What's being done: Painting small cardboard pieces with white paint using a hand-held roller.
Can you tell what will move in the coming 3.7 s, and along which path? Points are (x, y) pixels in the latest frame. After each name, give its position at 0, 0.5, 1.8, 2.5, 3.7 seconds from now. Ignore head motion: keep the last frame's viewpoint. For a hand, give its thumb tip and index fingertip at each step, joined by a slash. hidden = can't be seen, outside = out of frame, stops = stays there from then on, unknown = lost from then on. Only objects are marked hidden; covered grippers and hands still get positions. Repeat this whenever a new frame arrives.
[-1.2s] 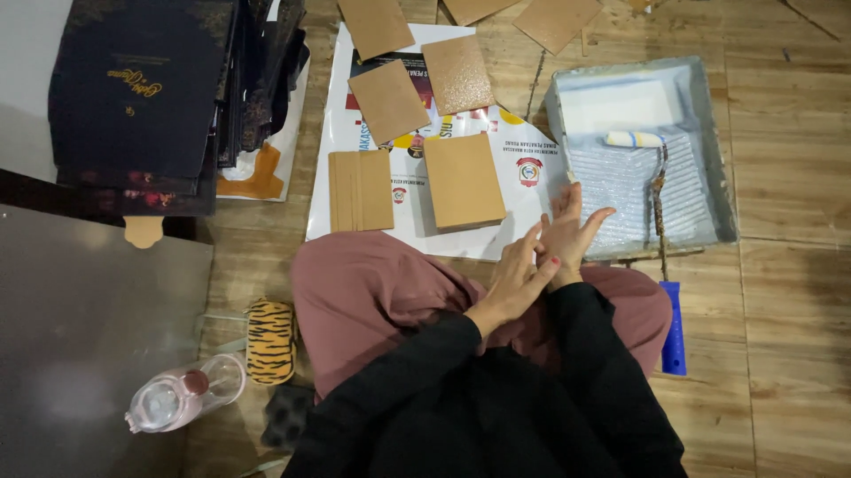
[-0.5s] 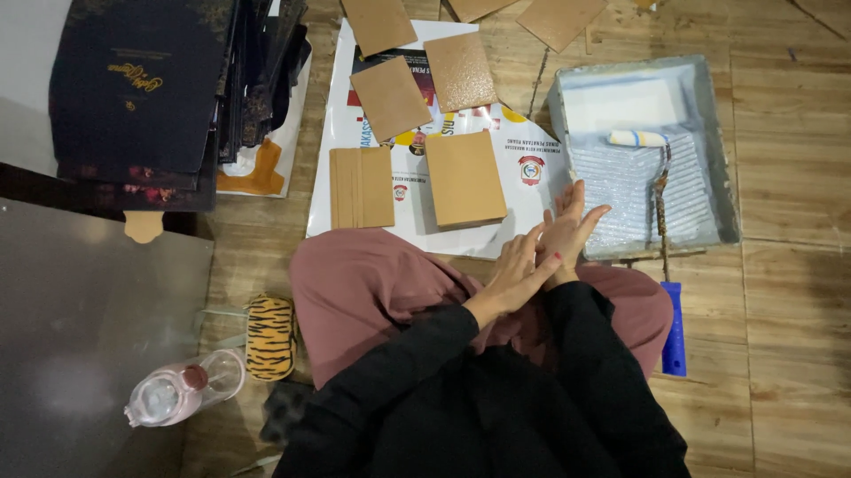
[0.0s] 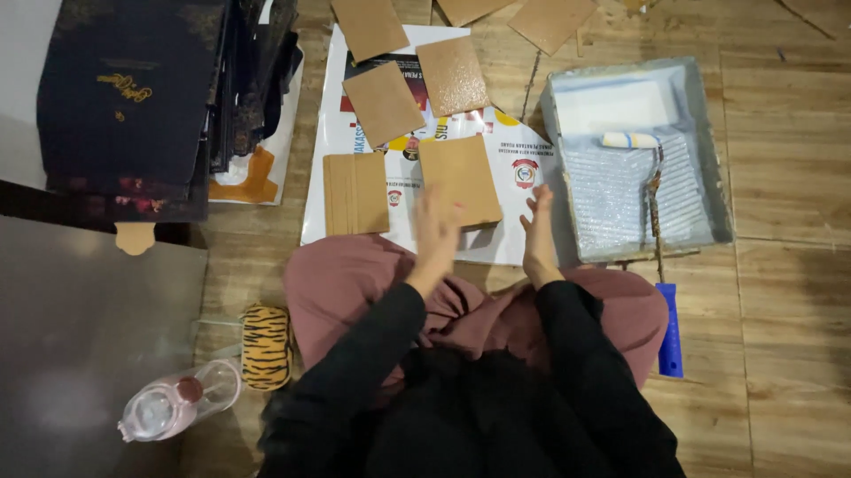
left hand: (461, 202)/(440, 180) (440, 217)/(419, 211) (427, 207)/(424, 205) (446, 235)/(427, 219) (394, 219)/(398, 214)
right hand: (557, 195)/(546, 185) (495, 202)/(501, 202) (506, 194)/(481, 200) (509, 191)/(492, 204) (526, 198)/(517, 200)

